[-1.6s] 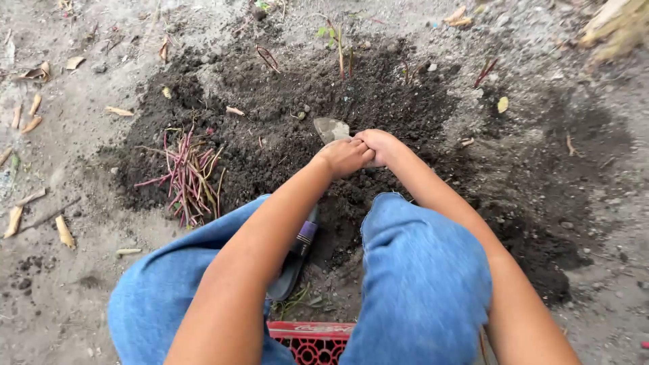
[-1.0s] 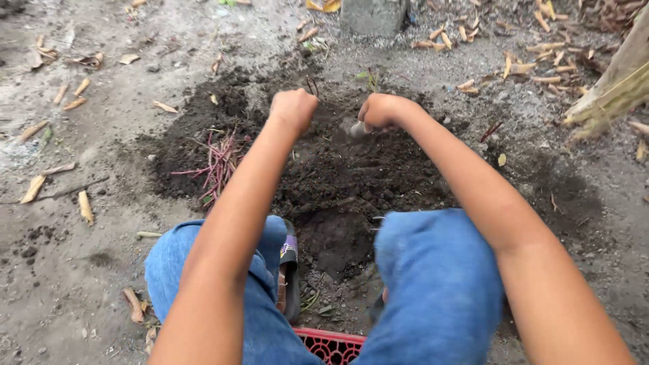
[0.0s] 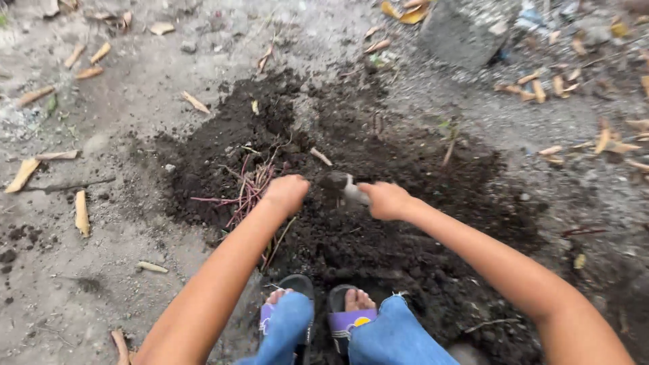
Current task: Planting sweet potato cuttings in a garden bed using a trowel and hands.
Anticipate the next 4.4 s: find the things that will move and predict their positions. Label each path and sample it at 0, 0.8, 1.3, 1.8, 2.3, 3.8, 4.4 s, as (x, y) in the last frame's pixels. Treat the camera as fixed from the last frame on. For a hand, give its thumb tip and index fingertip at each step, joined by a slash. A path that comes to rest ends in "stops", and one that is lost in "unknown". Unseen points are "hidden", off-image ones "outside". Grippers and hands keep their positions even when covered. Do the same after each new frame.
metal trowel with pale handle: (350, 189) (329, 138) (345, 110) (353, 113) (347, 118) (335, 131) (334, 134)
purple and green sweet potato cuttings: hidden hidden hidden hidden hidden (282, 166) (279, 184)
left hand: (297, 195)/(300, 195) (297, 195)/(300, 194) (304, 157)/(305, 157) (304, 171)/(305, 165) (292, 170)/(294, 167) (274, 166)/(274, 171) (273, 182)/(291, 183)
right hand: (373, 204)/(358, 190) (346, 163)/(343, 151) (369, 127)/(364, 123) (369, 127)/(371, 113) (375, 136)/(365, 124) (362, 156)/(346, 142) (357, 159)/(346, 147)

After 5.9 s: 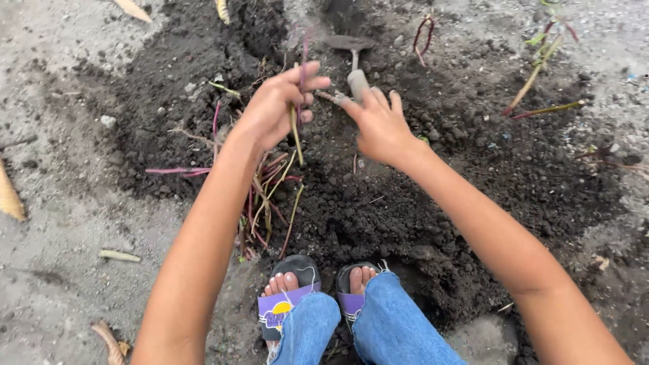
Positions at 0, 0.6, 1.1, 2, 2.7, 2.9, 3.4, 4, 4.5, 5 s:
metal trowel with pale handle: (356, 75) (356, 75) (356, 75) (356, 75) (356, 75) (356, 75) (356, 75) (377, 57) (360, 77) (353, 83)
purple and green sweet potato cuttings: (298, 101) (324, 116) (315, 108) (312, 121) (354, 84) (336, 96) (307, 90) (296, 74) (292, 77) (287, 72)
left hand: (305, 101)/(320, 67) (335, 112)/(343, 81) (326, 104)/(335, 79) (332, 115)/(334, 126) (269, 94)/(292, 91) (327, 105)/(329, 96) (324, 105)/(327, 98) (316, 98)/(318, 89) (315, 94)/(313, 87) (312, 88)/(311, 83)
right hand: (368, 132)/(342, 101) (355, 80)/(350, 70) (354, 94)/(348, 90) (336, 107)/(329, 108) (366, 93)/(361, 86) (346, 113)/(338, 108) (339, 120)/(329, 119) (410, 97)/(402, 61) (367, 113)/(371, 103) (360, 128)/(357, 110)

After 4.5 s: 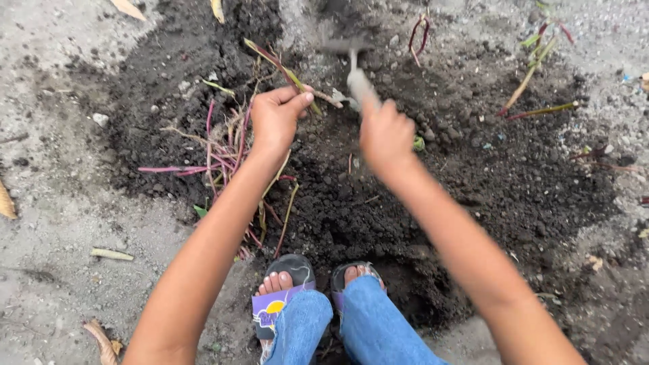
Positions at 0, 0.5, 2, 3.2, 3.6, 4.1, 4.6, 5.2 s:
metal trowel with pale handle: (356, 77) (349, 83) (370, 116) stops
purple and green sweet potato cuttings: (288, 77) (283, 71) (317, 6) (315, 8) (333, 31) (332, 36) stops
left hand: (311, 94)/(310, 87) (308, 88)/(308, 83) (334, 24)/(333, 18) (326, 29)/(328, 31) (331, 54)/(335, 54) stops
right hand: (363, 113)/(367, 103) (356, 129)/(353, 110) (318, 80)/(326, 63) (314, 88)/(327, 60) (317, 92)/(327, 62) (357, 56)/(360, 31) (354, 39)/outside (349, 29)/(324, 13)

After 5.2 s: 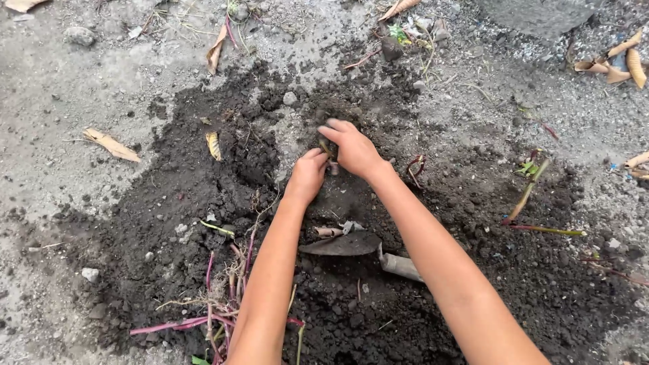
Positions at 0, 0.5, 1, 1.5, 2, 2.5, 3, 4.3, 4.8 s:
left hand: (327, 162)/(330, 159) (328, 161)/(328, 135) (327, 160)/(325, 160) (327, 157)/(326, 162) (316, 177)/(298, 147) (311, 174)/(301, 156) (316, 186)/(283, 160) (329, 179)/(317, 160) (343, 191)/(325, 170)
right hand: (346, 144)/(320, 130) (338, 169)/(332, 143) (339, 160)/(340, 159) (338, 163)/(336, 158) (352, 179)/(369, 152) (364, 161)/(362, 146) (361, 135)/(369, 104) (360, 117)/(347, 112) (373, 174)/(377, 151)

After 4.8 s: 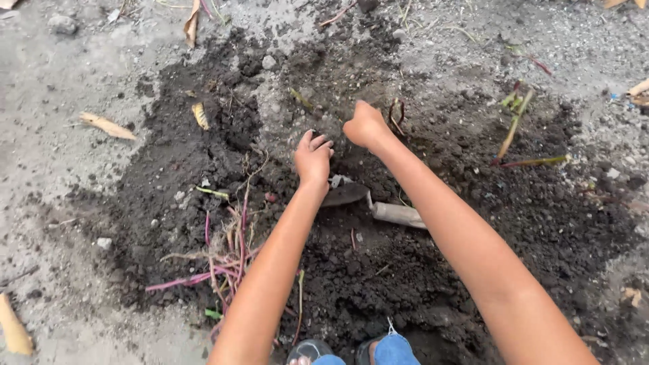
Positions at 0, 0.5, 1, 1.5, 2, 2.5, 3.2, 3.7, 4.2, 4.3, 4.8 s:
metal trowel with pale handle: (371, 205) (371, 205) (371, 205) (371, 205) (371, 205) (366, 196) (282, 124) (267, 102) (263, 144) (256, 124) (257, 145)
left hand: (327, 151)/(310, 135) (312, 164)/(304, 148) (221, 122)/(209, 115) (188, 302)/(211, 256) (205, 228)/(204, 204) (217, 196)/(224, 176) (216, 185)/(212, 159) (212, 205)/(206, 178) (230, 202)/(223, 175) (236, 204)/(226, 178) (233, 193)/(227, 163)
right hand: (352, 129)/(356, 108) (347, 181)/(339, 176) (372, 198)/(335, 182) outside/(389, 326) (398, 181)/(401, 176) (416, 227)/(413, 203) (298, 162)/(286, 126) (296, 156)/(260, 97) (281, 177)/(266, 150) (283, 161)/(264, 133) (281, 192)/(268, 163)

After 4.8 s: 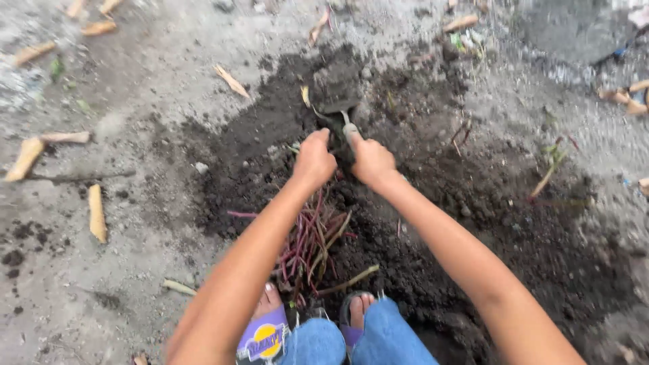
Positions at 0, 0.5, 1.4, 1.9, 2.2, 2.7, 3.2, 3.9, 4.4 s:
metal trowel with pale handle: (348, 126) (351, 119) (363, 114) (361, 123) (366, 112) (374, 108) (369, 105) (355, 111) (358, 111)
left hand: (324, 152)/(325, 130) (320, 197)/(311, 185) (309, 165)/(318, 149) (321, 166)/(331, 150) (320, 163)/(332, 148) (325, 165)/(323, 163) (311, 151)/(312, 143) (335, 158)/(335, 150) (334, 166)/(336, 160)
right hand: (359, 165)/(354, 141) (360, 142)/(356, 127) (371, 151)/(371, 123) (364, 157)/(369, 128) (382, 143)/(372, 122) (386, 141)/(387, 117) (381, 134)/(384, 107) (375, 132)/(367, 112) (366, 136)/(368, 111)

